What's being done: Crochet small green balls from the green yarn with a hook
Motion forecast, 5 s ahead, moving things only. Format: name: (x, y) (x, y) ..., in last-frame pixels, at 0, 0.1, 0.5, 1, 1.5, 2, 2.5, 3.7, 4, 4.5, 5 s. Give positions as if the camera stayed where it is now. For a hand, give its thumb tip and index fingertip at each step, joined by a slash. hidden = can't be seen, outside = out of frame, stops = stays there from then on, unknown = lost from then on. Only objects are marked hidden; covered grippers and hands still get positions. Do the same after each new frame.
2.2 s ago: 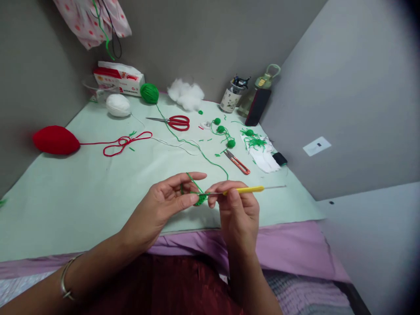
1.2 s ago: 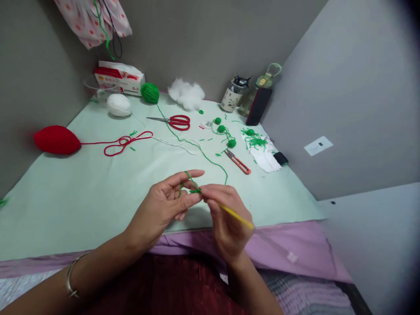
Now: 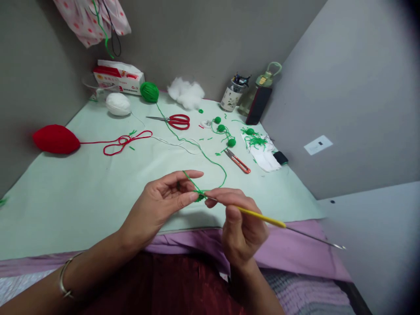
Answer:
yellow-handled crochet hook: (257, 215) (255, 217) (212, 242) (241, 203) (240, 199) (252, 212) (239, 225) (240, 197) (241, 188) (248, 224) (250, 213)
small green crochet piece: (199, 196) (199, 196) (200, 195) (200, 196) (200, 197) (198, 199) (196, 195) (198, 197) (199, 197) (196, 196) (192, 191)
right hand: (228, 207)/(214, 202) (226, 206)/(212, 201) (202, 209)/(192, 201) (215, 197)/(203, 192) (218, 194)/(209, 192) (226, 205)/(214, 200) (213, 205)/(202, 198) (220, 191)/(210, 190) (226, 188)/(214, 188) (219, 210)/(207, 203) (221, 201)/(210, 195)

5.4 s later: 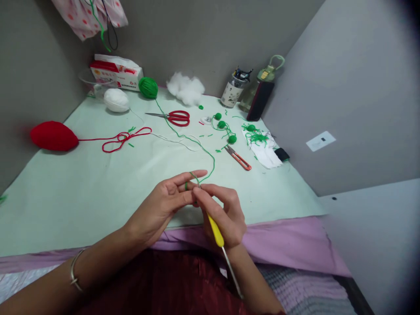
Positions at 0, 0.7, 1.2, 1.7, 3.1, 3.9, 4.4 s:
yellow-handled crochet hook: (216, 230) (247, 190) (242, 230) (251, 201) (247, 221) (223, 228) (244, 189)
left hand: (203, 190)/(206, 171) (198, 189)/(204, 176) (196, 191)/(197, 171) (198, 188)/(202, 171) (200, 191)/(202, 174) (203, 189)/(207, 175) (201, 193)/(204, 177)
right hand: (205, 201)/(196, 191) (229, 188)/(217, 188) (211, 212)/(199, 202) (226, 193)/(213, 190) (217, 206)/(205, 198) (206, 203)/(199, 193) (227, 188)/(217, 188)

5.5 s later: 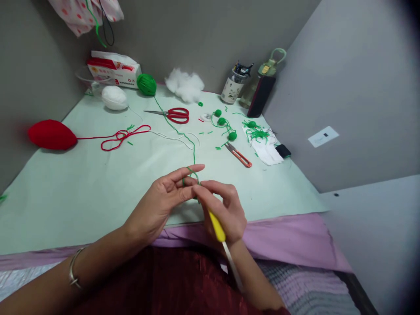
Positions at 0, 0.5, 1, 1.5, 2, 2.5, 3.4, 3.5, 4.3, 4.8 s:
yellow-handled crochet hook: (217, 226) (244, 195) (245, 220) (242, 199) (251, 196) (246, 187) (257, 219) (258, 216) (224, 236) (242, 203)
left hand: (203, 186)/(204, 168) (204, 193)/(205, 173) (201, 190)/(202, 173) (202, 192)/(205, 176) (199, 186)/(204, 175) (200, 189)/(203, 175) (199, 187)/(204, 173) (198, 185)/(204, 172) (203, 194)/(203, 171) (204, 193)/(206, 177)
right hand: (203, 199)/(195, 188) (219, 189)/(210, 187) (216, 206)/(204, 198) (220, 193)/(208, 192) (228, 190)/(217, 188) (231, 187)/(218, 188) (226, 205)/(215, 196) (228, 204)/(216, 197) (203, 207)/(195, 197) (220, 194)/(209, 189)

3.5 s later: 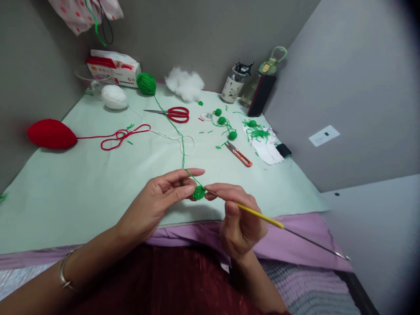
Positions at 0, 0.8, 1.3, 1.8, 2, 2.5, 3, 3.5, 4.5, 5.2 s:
yellow-handled crochet hook: (259, 215) (224, 235) (242, 202) (251, 194) (241, 196) (252, 195) (217, 231) (219, 226) (251, 194) (247, 221)
left hand: (198, 184)/(204, 171) (203, 193)/(203, 170) (203, 192)/(206, 176) (199, 185)/(203, 175) (206, 192)/(206, 174) (199, 187)/(204, 174) (203, 187)/(206, 172) (204, 187)/(205, 168) (197, 187)/(203, 175) (201, 190)/(201, 169)
right hand: (228, 203)/(216, 196) (203, 206)/(195, 196) (220, 193)/(209, 188) (229, 188)/(219, 185) (218, 188)/(209, 186) (231, 192)/(217, 188) (206, 202)/(198, 193) (203, 199)/(197, 188) (231, 191)/(218, 190) (218, 206)/(203, 203)

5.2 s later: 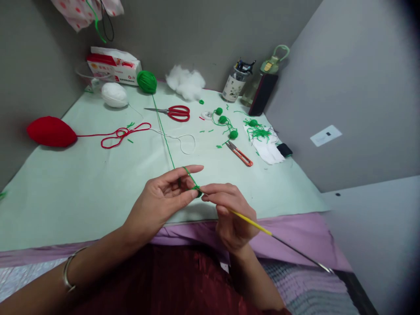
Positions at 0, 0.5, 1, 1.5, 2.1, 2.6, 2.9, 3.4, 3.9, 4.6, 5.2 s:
yellow-handled crochet hook: (248, 220) (237, 226) (247, 195) (251, 205) (241, 183) (248, 213) (209, 231) (238, 202) (239, 194) (244, 219) (248, 191)
right hand: (219, 205)/(204, 202) (204, 203)/(195, 195) (224, 188)/(213, 187) (221, 192)/(214, 186) (229, 181)/(219, 182) (220, 201)/(210, 194) (201, 200)/(192, 192) (210, 192)/(201, 185) (219, 187)/(208, 186) (216, 203)/(204, 196) (226, 188)/(214, 188)

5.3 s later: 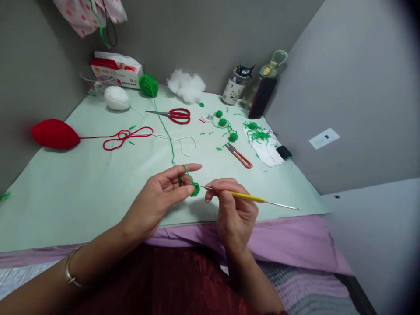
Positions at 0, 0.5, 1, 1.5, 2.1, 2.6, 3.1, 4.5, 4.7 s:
yellow-handled crochet hook: (245, 197) (245, 198) (241, 183) (224, 219) (239, 193) (247, 184) (221, 242) (227, 182) (213, 157)
small green crochet piece: (195, 189) (201, 191) (197, 194) (197, 194) (200, 190) (199, 193) (196, 189) (190, 184) (185, 165)
left hand: (197, 186)/(200, 169) (204, 190)/(207, 172) (202, 194)/(207, 173) (202, 183)/(205, 170) (204, 186)/(205, 168) (204, 187)/(205, 171) (201, 188)/(201, 167) (199, 171)/(194, 178) (191, 150)/(190, 155)
right hand: (223, 189)/(213, 188) (219, 191)/(211, 190) (231, 181)/(222, 186) (209, 195)/(201, 186) (218, 185)/(212, 183) (231, 183)/(219, 184) (203, 208)/(193, 197) (205, 181)/(201, 174) (187, 173)/(191, 164)

